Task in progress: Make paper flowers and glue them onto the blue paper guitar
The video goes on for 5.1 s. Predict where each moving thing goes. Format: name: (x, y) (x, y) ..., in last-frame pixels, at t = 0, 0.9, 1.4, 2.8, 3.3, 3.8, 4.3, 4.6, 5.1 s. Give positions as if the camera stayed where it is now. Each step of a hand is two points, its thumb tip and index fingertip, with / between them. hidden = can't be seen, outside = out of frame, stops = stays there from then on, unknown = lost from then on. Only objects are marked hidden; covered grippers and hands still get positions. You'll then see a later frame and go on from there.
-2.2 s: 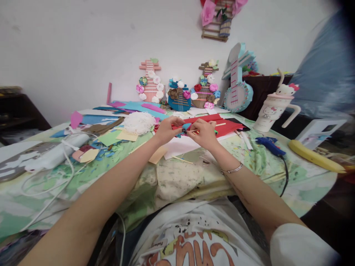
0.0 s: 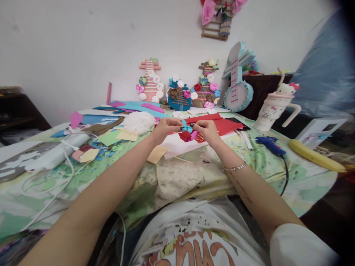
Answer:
left hand: (184, 130)/(184, 128) (181, 122)/(183, 127) (184, 132)/(181, 129) (185, 129)/(183, 129) (187, 132)/(184, 131) (188, 127)/(185, 128) (187, 121)/(181, 125) (186, 120)/(181, 125) (185, 125)/(183, 126)
right hand: (190, 124)/(194, 132) (189, 126)/(195, 129) (188, 127)/(192, 130) (191, 127)/(192, 128) (188, 128)/(193, 130) stops

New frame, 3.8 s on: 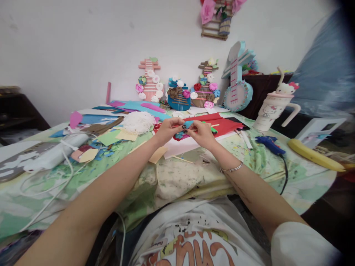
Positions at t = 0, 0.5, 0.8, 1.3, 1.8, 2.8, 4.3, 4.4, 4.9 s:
left hand: (188, 127)/(185, 128) (186, 121)/(180, 125) (185, 120)/(180, 124) (184, 125)/(183, 125) (184, 124)/(182, 126) (183, 121)/(180, 124) (190, 129)/(187, 131) stops

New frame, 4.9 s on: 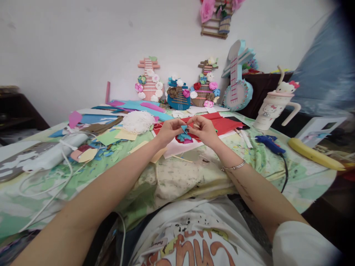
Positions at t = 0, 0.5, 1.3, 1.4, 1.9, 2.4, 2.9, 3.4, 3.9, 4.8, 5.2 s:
thin wooden stick: (201, 129) (201, 129) (201, 129) (201, 129) (201, 129) (200, 128) (201, 129) (204, 127) (204, 126) stops

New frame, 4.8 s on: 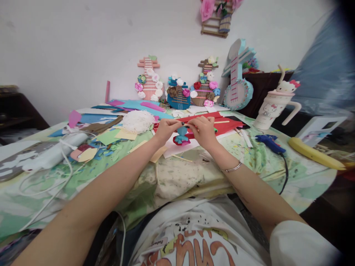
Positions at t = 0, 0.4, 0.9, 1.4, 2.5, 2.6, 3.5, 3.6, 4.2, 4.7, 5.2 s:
right hand: (189, 123)/(188, 127) (190, 123)/(189, 127) (193, 125)/(189, 127) (192, 123)/(188, 126) (190, 125)/(190, 129) (189, 125)/(190, 128) (188, 127)/(194, 132) (189, 127)/(197, 134) (190, 126)/(195, 132) (191, 125)/(196, 131) (190, 126)/(196, 129)

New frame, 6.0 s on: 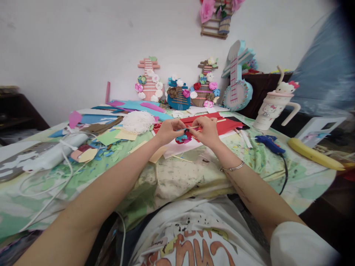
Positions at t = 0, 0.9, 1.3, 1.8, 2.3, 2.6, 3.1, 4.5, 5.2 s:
blue paper flower: (183, 135) (183, 135) (182, 132) (181, 130) (182, 130) (182, 131) (181, 132) (177, 127) (178, 130)
left hand: (185, 132)/(185, 130) (183, 131)/(187, 132) (183, 129)/(186, 129) (182, 127)/(185, 128) (182, 127)/(182, 128) (182, 128)/(183, 130) (181, 130)/(184, 128) (177, 128)/(181, 125) (178, 130)/(180, 125)

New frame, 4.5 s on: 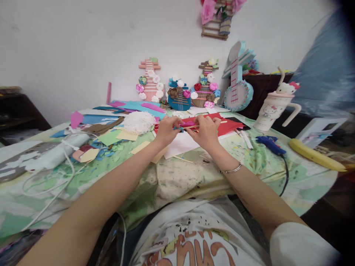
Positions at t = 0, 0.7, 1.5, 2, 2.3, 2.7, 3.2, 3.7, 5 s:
thin wooden stick: (204, 125) (203, 125) (201, 126) (199, 128) stops
right hand: (188, 127)/(195, 124) (193, 125)/(194, 125) (194, 126)/(192, 127) (193, 129)/(191, 128) (194, 130)/(192, 128) (195, 130)/(193, 128) (195, 130)/(193, 131) (197, 127)/(194, 129) (198, 127)/(193, 129)

